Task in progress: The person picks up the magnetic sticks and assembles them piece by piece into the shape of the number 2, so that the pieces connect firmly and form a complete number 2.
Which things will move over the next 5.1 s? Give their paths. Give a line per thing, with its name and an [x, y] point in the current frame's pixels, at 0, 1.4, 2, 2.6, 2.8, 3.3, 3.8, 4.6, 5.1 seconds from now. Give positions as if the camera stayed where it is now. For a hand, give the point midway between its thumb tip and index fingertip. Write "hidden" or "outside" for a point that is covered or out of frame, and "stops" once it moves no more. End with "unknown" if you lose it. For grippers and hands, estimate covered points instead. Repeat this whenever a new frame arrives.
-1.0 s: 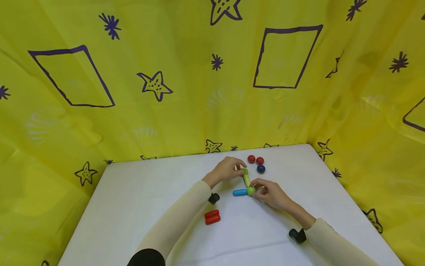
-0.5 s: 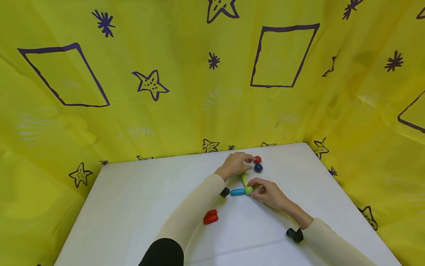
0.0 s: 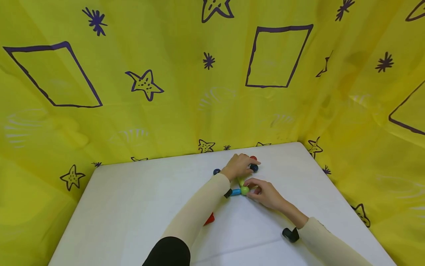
green and blue magnetic stick assembly: [241, 183] [240, 180] [239, 178] [238, 177] [238, 177] [235, 175] [233, 173] [226, 165] [226, 164]
dark blue magnetic ball: [254, 168] [238, 162] [217, 173] [215, 185] [215, 185] [217, 186] [216, 184] [210, 176] [209, 175]
left hand: [260, 168] [243, 164] [221, 175] [219, 186] [219, 187] [221, 187] [219, 185] [213, 177] [213, 175]
right hand: [249, 191] [248, 190] [247, 188] [246, 187] [246, 187] [242, 185] [241, 184] [234, 174] [231, 173]

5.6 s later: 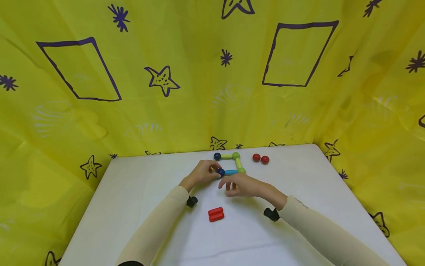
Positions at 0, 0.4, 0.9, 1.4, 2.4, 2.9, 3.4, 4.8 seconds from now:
red magnetic stick: [215, 211] [215, 211] [216, 210] [220, 206] [231, 188] [225, 183] stops
right hand: [227, 193] [217, 207] [216, 212] [220, 208] [233, 187] [227, 182] stops

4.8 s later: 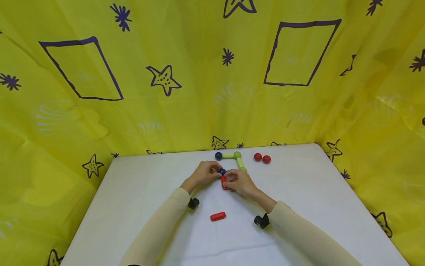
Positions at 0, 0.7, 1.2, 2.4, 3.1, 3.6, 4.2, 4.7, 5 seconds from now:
red magnetic ball: [266, 159] [266, 159] hidden [266, 160] [266, 160] [267, 160] [266, 166] [257, 173] [251, 176]
right hand: [227, 182] [247, 175] [262, 165] [269, 158] [269, 159] [269, 160] [268, 167] [260, 174] [253, 179]

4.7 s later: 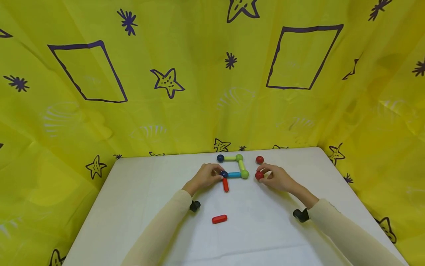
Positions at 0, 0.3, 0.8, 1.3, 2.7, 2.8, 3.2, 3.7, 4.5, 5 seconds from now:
red magnetic ball: [259, 175] [253, 179] [239, 187] [230, 194] stops
right hand: [262, 177] [255, 181] [242, 189] [232, 196] [229, 197] [230, 197] [231, 200] [225, 210] [220, 221] [221, 221]

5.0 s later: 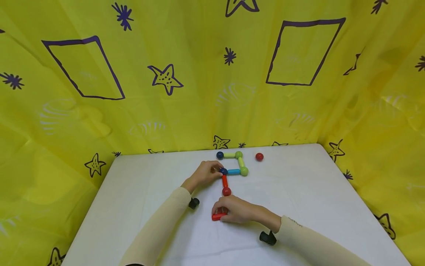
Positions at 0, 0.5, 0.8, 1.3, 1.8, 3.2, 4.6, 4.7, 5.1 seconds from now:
red magnetic stick: [219, 216] [223, 211] [230, 205] [240, 193] stops
right hand: [220, 219] [225, 214] [232, 208] [243, 196] [243, 191] [239, 193] [253, 173] [255, 171] [260, 163]

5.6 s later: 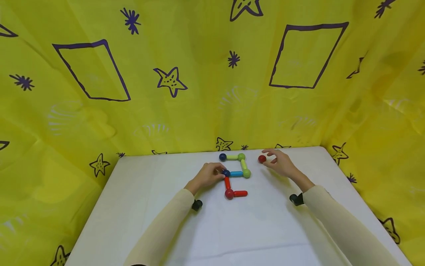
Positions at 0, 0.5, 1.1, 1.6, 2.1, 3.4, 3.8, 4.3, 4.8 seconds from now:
red magnetic ball: [262, 159] [262, 159] [262, 159] [262, 159] [262, 162] [253, 187] [253, 189] stops
left hand: [229, 174] [229, 174] [229, 174] [229, 174] [229, 174] [229, 174] [229, 174] [235, 175] [248, 189]
right hand: [267, 158] [265, 158] [265, 159] [265, 160] [265, 163] [257, 189] [257, 191] stops

